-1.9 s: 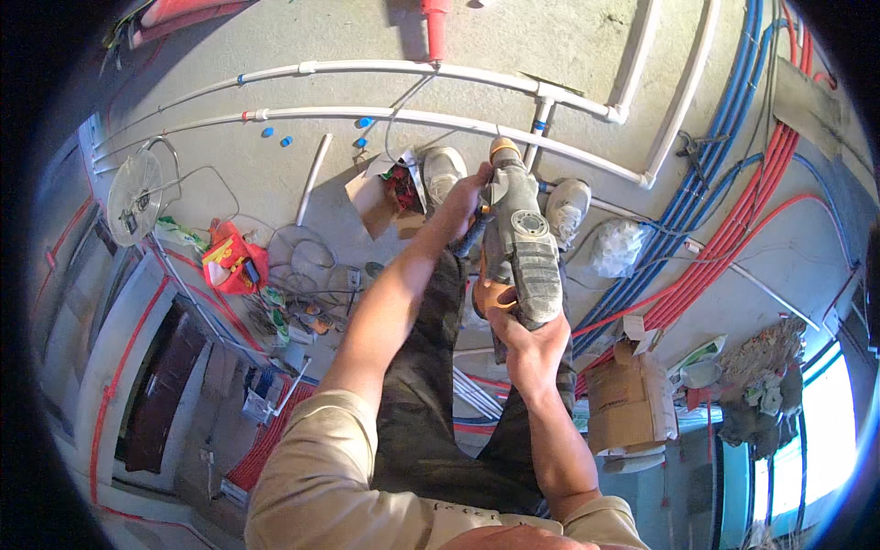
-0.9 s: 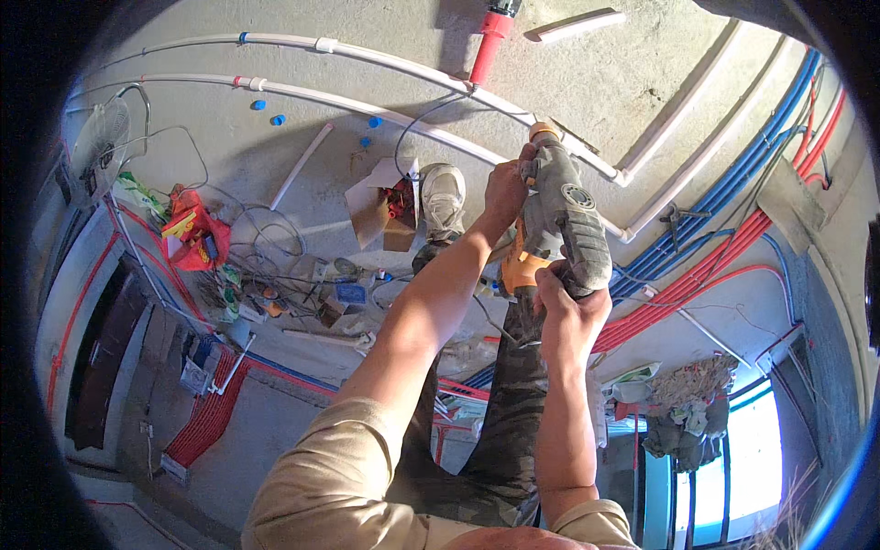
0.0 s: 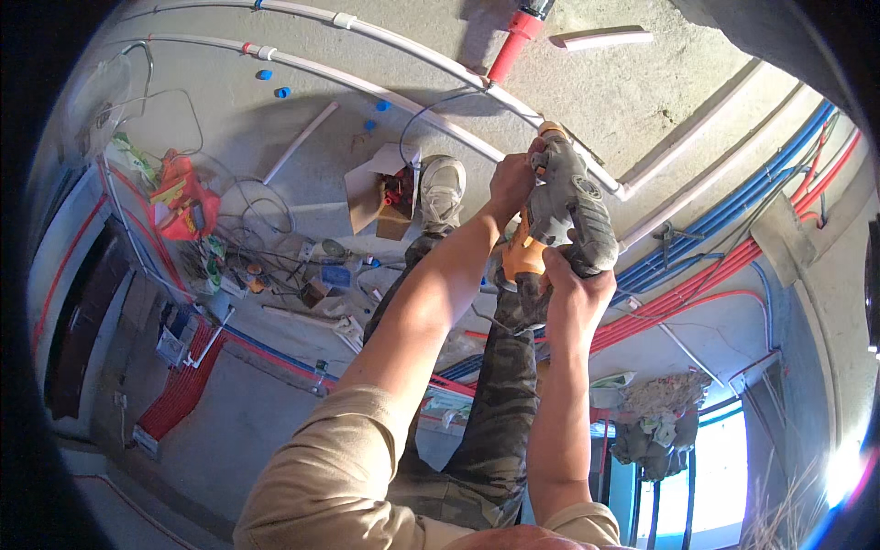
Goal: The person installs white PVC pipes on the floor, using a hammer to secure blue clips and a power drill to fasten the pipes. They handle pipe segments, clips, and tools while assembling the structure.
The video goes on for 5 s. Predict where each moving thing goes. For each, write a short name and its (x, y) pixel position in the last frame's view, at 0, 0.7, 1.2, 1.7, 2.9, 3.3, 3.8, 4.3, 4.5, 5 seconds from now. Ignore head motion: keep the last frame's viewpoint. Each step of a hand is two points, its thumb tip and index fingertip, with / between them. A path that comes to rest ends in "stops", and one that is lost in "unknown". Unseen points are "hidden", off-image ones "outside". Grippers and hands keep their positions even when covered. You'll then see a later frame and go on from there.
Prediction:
gray and orange rotary hammer drill: (567, 203) (552, 189) (560, 188) (545, 177) (585, 296) (596, 286) (596, 271) (604, 265) (605, 258) (612, 250)
left hand: (538, 140)/(540, 176) (537, 152)/(537, 162) (531, 139)/(537, 157) (521, 131)/(537, 141) (574, 227)/(566, 239) (590, 223)/(572, 234) (590, 208)/(573, 220) (588, 203)/(569, 217) (587, 199)/(567, 215) (591, 194)/(576, 211)
right hand: (549, 253)/(566, 236) (539, 234)/(553, 218) (544, 228)/(560, 209) (540, 220)/(557, 207) (575, 351)/(582, 346) (586, 332)/(590, 335) (591, 313)/(598, 312) (609, 306)/(613, 306) (615, 302)/(619, 299) (619, 291)/(622, 294)

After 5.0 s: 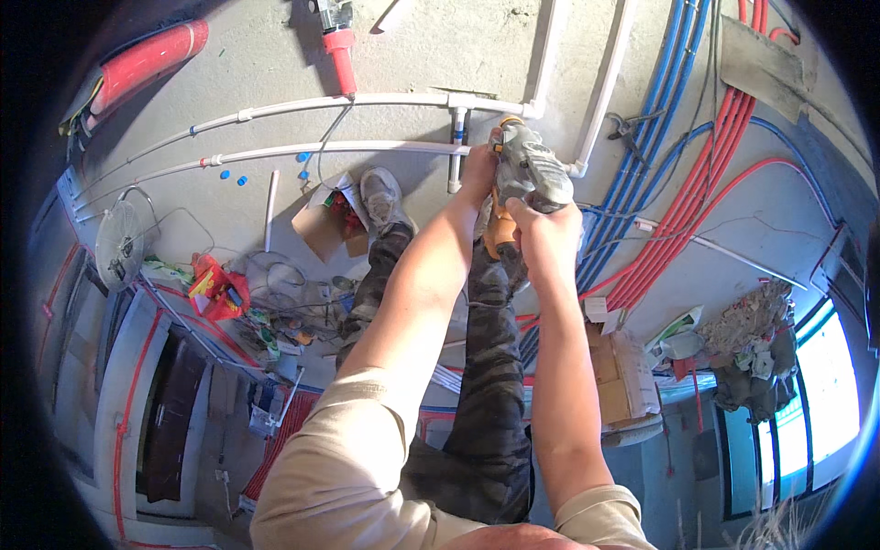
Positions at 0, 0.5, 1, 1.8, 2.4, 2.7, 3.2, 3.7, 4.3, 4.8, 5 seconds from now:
gray and orange rotary hammer drill: (527, 170) (520, 173) (523, 170) (530, 173) (438, 245) (419, 232) (416, 206) (408, 208) (409, 224) (404, 217) (405, 202)
left hand: (494, 131)/(504, 156) (493, 133)/(504, 156) (498, 134)/(503, 154) (501, 145)/(505, 158) (412, 205)/(436, 211) (399, 195)/(421, 198) (404, 182)/(421, 187) (409, 186)/(418, 185) (404, 187)/(423, 189) (407, 185)/(424, 189) (399, 177)/(415, 181)
right hand: (513, 205)/(520, 206) (508, 201)/(514, 201) (503, 198)/(512, 200) (516, 210)/(524, 206) (419, 313)/(430, 298) (395, 291)/(406, 274) (385, 260)/(400, 240) (372, 253)/(387, 234) (389, 281)/(402, 259) (379, 267)/(397, 245) (373, 249)/(391, 229)

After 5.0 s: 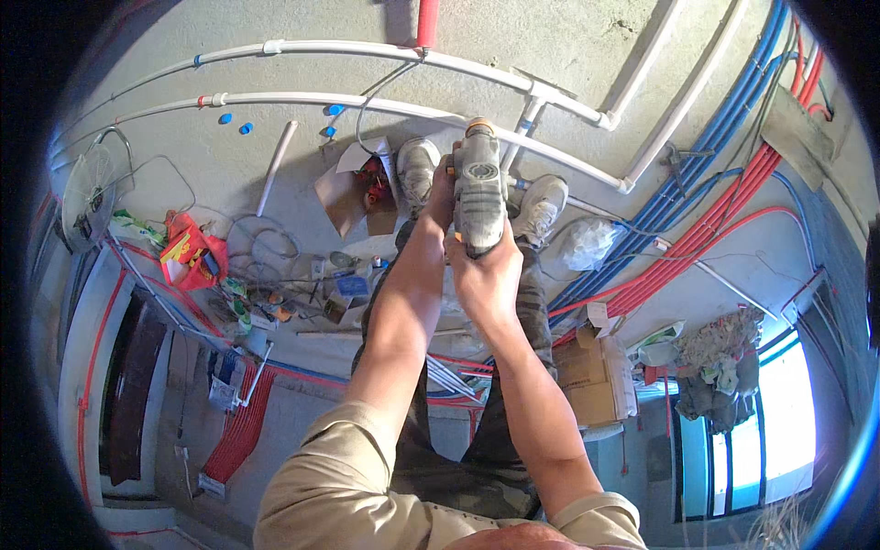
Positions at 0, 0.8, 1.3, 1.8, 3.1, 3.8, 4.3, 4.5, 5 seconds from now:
gray and orange rotary hammer drill: (480, 187) (485, 170) (482, 219) (561, 286) (612, 272) (625, 296) (590, 277) stops
left hand: (459, 154)/(479, 163) (461, 135)/(480, 145) (455, 168)/(484, 181) (544, 217)/(546, 228) (596, 211)/(575, 210) (573, 194)/(558, 191) (537, 152)/(544, 141) (543, 148)/(544, 138) (544, 149)/(544, 139)
right hand: (455, 239)/(475, 218) (463, 209)/(482, 191) (461, 291)/(488, 268) (554, 344)/(559, 334) (625, 317)/(630, 314) (600, 328)/(605, 327) (565, 318)/(576, 314) (564, 319)/(578, 307) (563, 319)/(573, 316)

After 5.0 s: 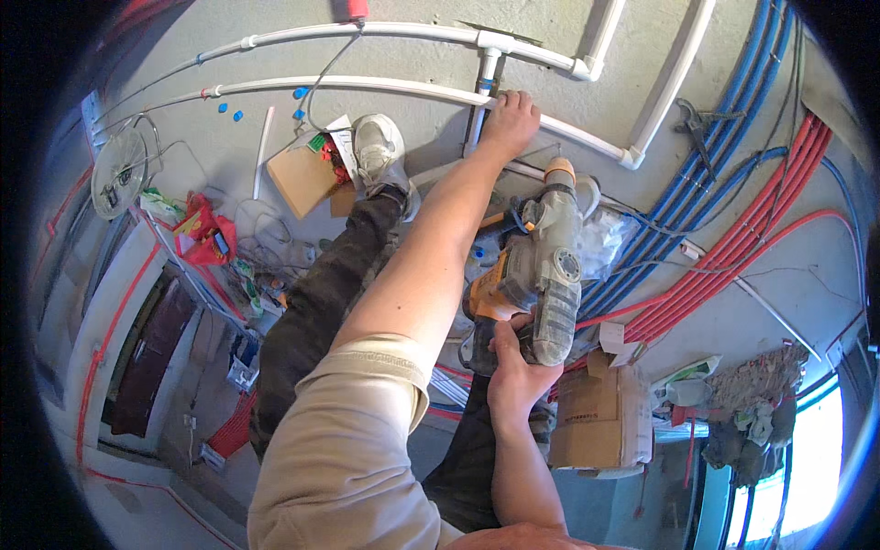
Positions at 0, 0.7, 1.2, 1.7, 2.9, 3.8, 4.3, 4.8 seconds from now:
gray and orange rotary hammer drill: (545, 267) (546, 265) (549, 258) (565, 283) (594, 272) (596, 248) (610, 241) (606, 234)
left hand: (525, 119)/(526, 108) (520, 117)/(521, 109) (504, 175)/(493, 159) (566, 194)/(556, 217) (599, 186)/(567, 203) (591, 169)/(557, 194) (587, 162)/(558, 182) (588, 164)/(568, 180)
right hand: (502, 324)/(519, 322) (494, 320)/(512, 320) (510, 303)/(518, 306) (547, 344)/(554, 344) (593, 322)/(600, 320) (599, 289)/(607, 289) (628, 267)/(630, 277) (623, 263)/(625, 274)

